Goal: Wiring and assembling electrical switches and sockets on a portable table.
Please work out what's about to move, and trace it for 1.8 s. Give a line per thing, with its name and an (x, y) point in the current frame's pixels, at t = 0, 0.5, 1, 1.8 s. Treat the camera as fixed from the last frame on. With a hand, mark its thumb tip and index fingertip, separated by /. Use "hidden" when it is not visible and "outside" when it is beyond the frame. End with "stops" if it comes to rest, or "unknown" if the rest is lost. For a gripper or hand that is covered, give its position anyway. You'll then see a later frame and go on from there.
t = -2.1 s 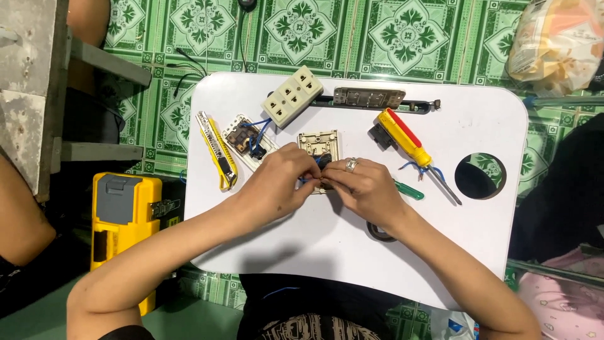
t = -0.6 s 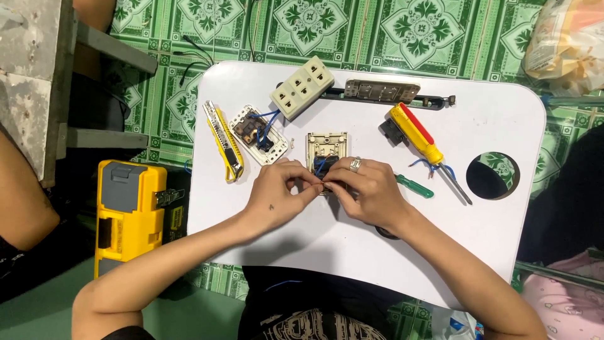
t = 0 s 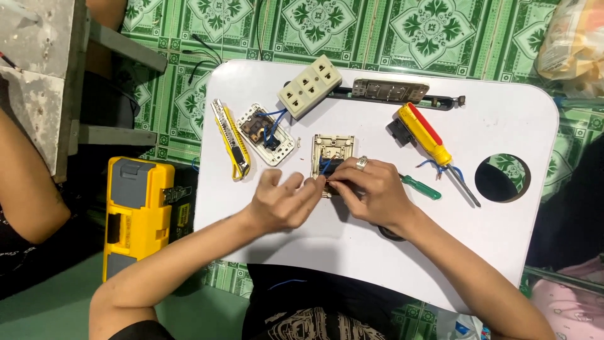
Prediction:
cream switch plate with black module and blue wires: (331, 164) (333, 161) (331, 162) (344, 163)
left hand: (317, 180)/(320, 186) (320, 184)/(324, 184) (318, 186)/(317, 185) (325, 191)/(335, 180)

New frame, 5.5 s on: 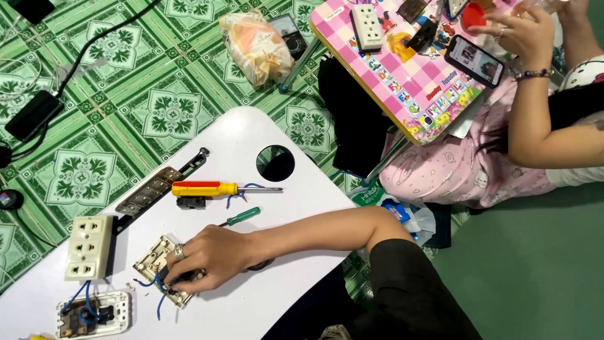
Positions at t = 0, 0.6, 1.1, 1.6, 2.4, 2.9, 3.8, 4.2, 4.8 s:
cream switch plate with black module and blue wires: (167, 271) (167, 270) (168, 267) (169, 266) (151, 273) (154, 271) (160, 270) (165, 274) (147, 270)
right hand: (176, 288)/(166, 282) (181, 282)/(184, 274) (184, 278)/(178, 276) (185, 279)/(177, 278) (180, 281)/(180, 277) (184, 279)/(176, 278) (182, 275)/(182, 276) (177, 274)/(177, 268) (177, 264)/(169, 261)

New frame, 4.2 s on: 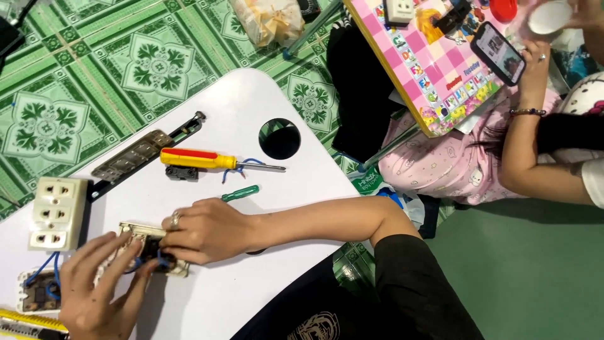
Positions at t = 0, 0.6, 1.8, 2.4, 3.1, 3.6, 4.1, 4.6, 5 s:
cream switch plate with black module and blue wires: (153, 249) (133, 244) (131, 240) (137, 250) (138, 246) (130, 245) (127, 252) (129, 259) (122, 267)
small green screwdriver: (228, 196) (228, 196) (206, 209) (231, 193) (227, 190) (226, 190) stops
left hand: (156, 259)/(136, 240) (110, 266)/(107, 267) (162, 246)/(78, 237) (144, 263)/(88, 230) (137, 264)/(105, 237) (134, 260)/(125, 260) (132, 261)/(129, 264) (133, 262)/(128, 267) (132, 262)/(124, 262)
right hand: (166, 249)/(166, 242) (166, 239)/(157, 235) (178, 203)/(159, 209) (221, 205)/(219, 195) (214, 198)/(220, 190) (218, 197)/(220, 188) (178, 265)/(164, 269) (141, 265)/(140, 269) (119, 283)/(117, 276)

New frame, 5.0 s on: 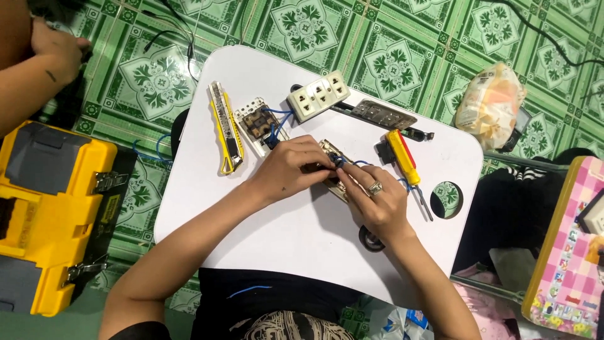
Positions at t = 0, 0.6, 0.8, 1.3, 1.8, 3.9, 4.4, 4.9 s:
cream switch plate with black module and blue wires: (337, 170) (341, 163) (345, 167) (347, 171) (341, 174) (353, 156) (336, 161) (325, 162)
blue-handled cutting pliers: hidden hidden hidden hidden hidden hidden (389, 207) (357, 190)
left hand: (332, 171)/(331, 166) (331, 167)/(330, 171) (333, 167)/(330, 170) (337, 164)/(353, 145) (328, 166)/(333, 142) (339, 159)/(342, 150) (327, 158)/(329, 153) (323, 156)/(324, 156)
right hand: (341, 180)/(338, 174) (347, 175)/(336, 167) (355, 177)/(340, 166) (452, 215)/(438, 212) (538, 273)/(531, 262) unknown

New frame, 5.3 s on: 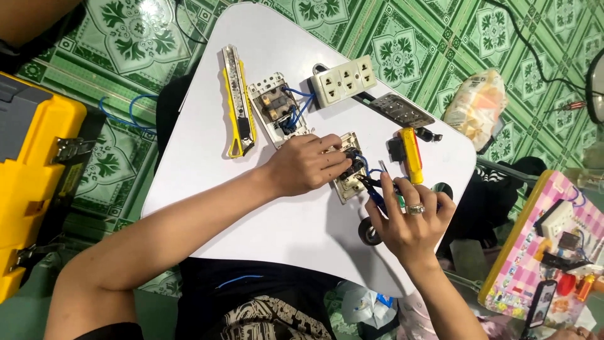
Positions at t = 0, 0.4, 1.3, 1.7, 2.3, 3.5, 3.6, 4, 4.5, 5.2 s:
cream switch plate with black module and blue wires: (347, 168) (346, 168) (346, 168) (347, 168) (348, 175) (349, 180) stops
blue-handled cutting pliers: (375, 193) (373, 192) (367, 189) (364, 195) (367, 209) (377, 181) (378, 180) (377, 185) (380, 193) (375, 188)
left hand: (348, 163)/(342, 166) (349, 163)/(339, 168) (347, 163)/(338, 168) (347, 163)/(335, 170) (354, 177)/(341, 183) (349, 172)/(346, 172) stops
right hand: (373, 194)/(383, 174) (367, 191)/(378, 169) (365, 190)/(372, 169) (358, 193)/(370, 174) (357, 206)/(373, 202) (390, 185)/(391, 171) (386, 186)/(388, 172) (384, 189)/(383, 177) (378, 201)/(385, 178) (377, 195)/(385, 173)

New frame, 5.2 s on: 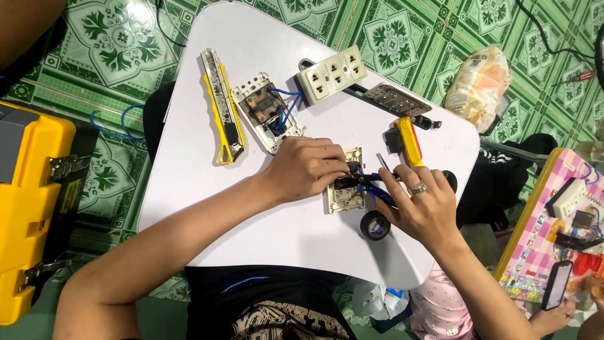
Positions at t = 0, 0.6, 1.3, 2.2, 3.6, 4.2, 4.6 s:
cream switch plate with black module and blue wires: (344, 180) (343, 180) (359, 181) (363, 193) (345, 179) stops
blue-handled cutting pliers: (373, 185) (370, 184) (375, 201) (407, 186) (371, 180) stops
right hand: (376, 191)/(381, 169) (376, 194)/(380, 176) (366, 208)/(375, 191) (396, 197)/(417, 174) (375, 183)/(373, 166) (379, 178)/(369, 168) (377, 177)/(371, 169)

